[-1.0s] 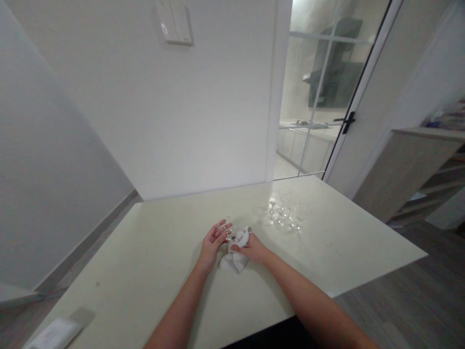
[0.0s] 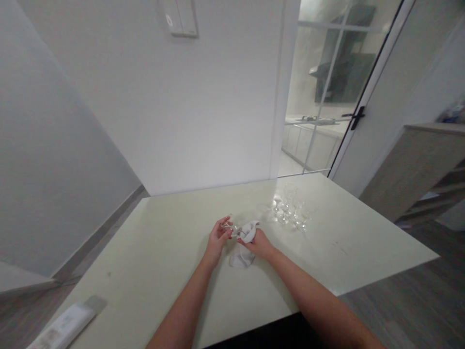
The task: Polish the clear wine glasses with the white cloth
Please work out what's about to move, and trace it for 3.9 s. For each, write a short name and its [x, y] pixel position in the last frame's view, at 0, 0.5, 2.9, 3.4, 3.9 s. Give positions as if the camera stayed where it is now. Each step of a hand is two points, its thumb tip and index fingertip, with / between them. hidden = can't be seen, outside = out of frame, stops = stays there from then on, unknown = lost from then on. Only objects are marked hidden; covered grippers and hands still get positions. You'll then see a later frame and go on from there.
white cloth: [245, 244] [250, 225] hidden hidden hidden
clear wine glass: [237, 231] [221, 222] [286, 225] stops
left hand: [231, 230]/[228, 218] [206, 220]/[212, 216] [288, 230]/[283, 223] [292, 234]/[289, 228] [295, 235]/[293, 230]
right hand: [238, 241]/[239, 242] [263, 212]/[254, 214] unknown

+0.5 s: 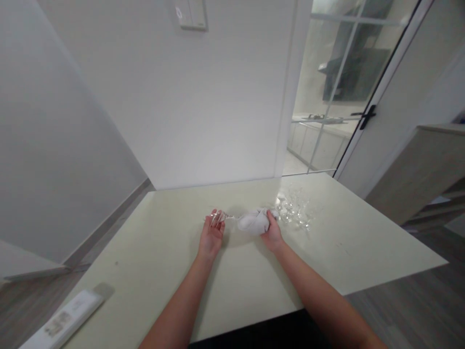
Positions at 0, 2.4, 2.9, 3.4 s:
clear wine glass: [225, 218] [290, 225] stops
left hand: [210, 216]/[217, 212] [291, 230]/[287, 222] [295, 233]/[292, 227] [299, 235]/[297, 230]

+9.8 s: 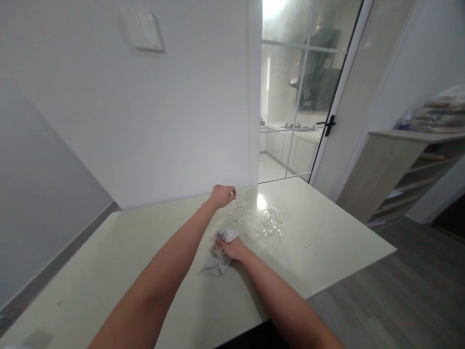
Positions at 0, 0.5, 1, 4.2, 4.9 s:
clear wine glass: [267, 227] [267, 227] [267, 227] [243, 232] [167, 291]
clear wine glass: [238, 206] [192, 223] [172, 237] [162, 244] [162, 244]
clear wine glass: [276, 223] [276, 223] [276, 223] [251, 216] [169, 276]
left hand: [234, 197]/[234, 196] [182, 213]/[180, 212] [165, 228]/[163, 227] [239, 223]/[241, 222] [160, 279]/[163, 278]

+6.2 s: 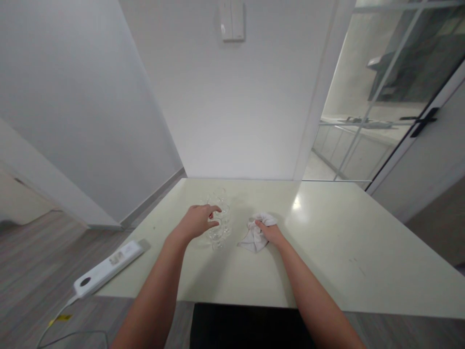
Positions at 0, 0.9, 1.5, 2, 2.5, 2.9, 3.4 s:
left hand: [218, 221]/[220, 214] [207, 195]/[201, 195] [227, 194]/[221, 190] [199, 188]/[200, 184] [190, 214]/[195, 215] [203, 242]/[193, 235] [250, 254]/[246, 238]
right hand: [256, 220]/[254, 220] [256, 221]/[255, 220] [257, 220]/[254, 220] [256, 220]/[254, 220] [256, 220]/[254, 220] [268, 213]/[259, 217] [263, 219]/[255, 217]

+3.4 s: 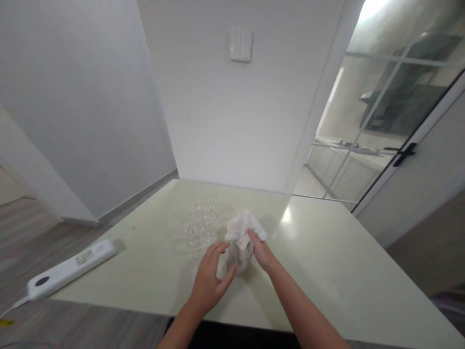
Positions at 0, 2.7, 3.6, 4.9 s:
white cloth: [240, 240] hidden [254, 245] hidden
clear wine glass: [198, 238] [245, 255] [245, 246] [249, 255]
left hand: [231, 267]/[229, 249] [238, 263]/[237, 252] [237, 255]/[234, 243] [230, 251]/[229, 256]

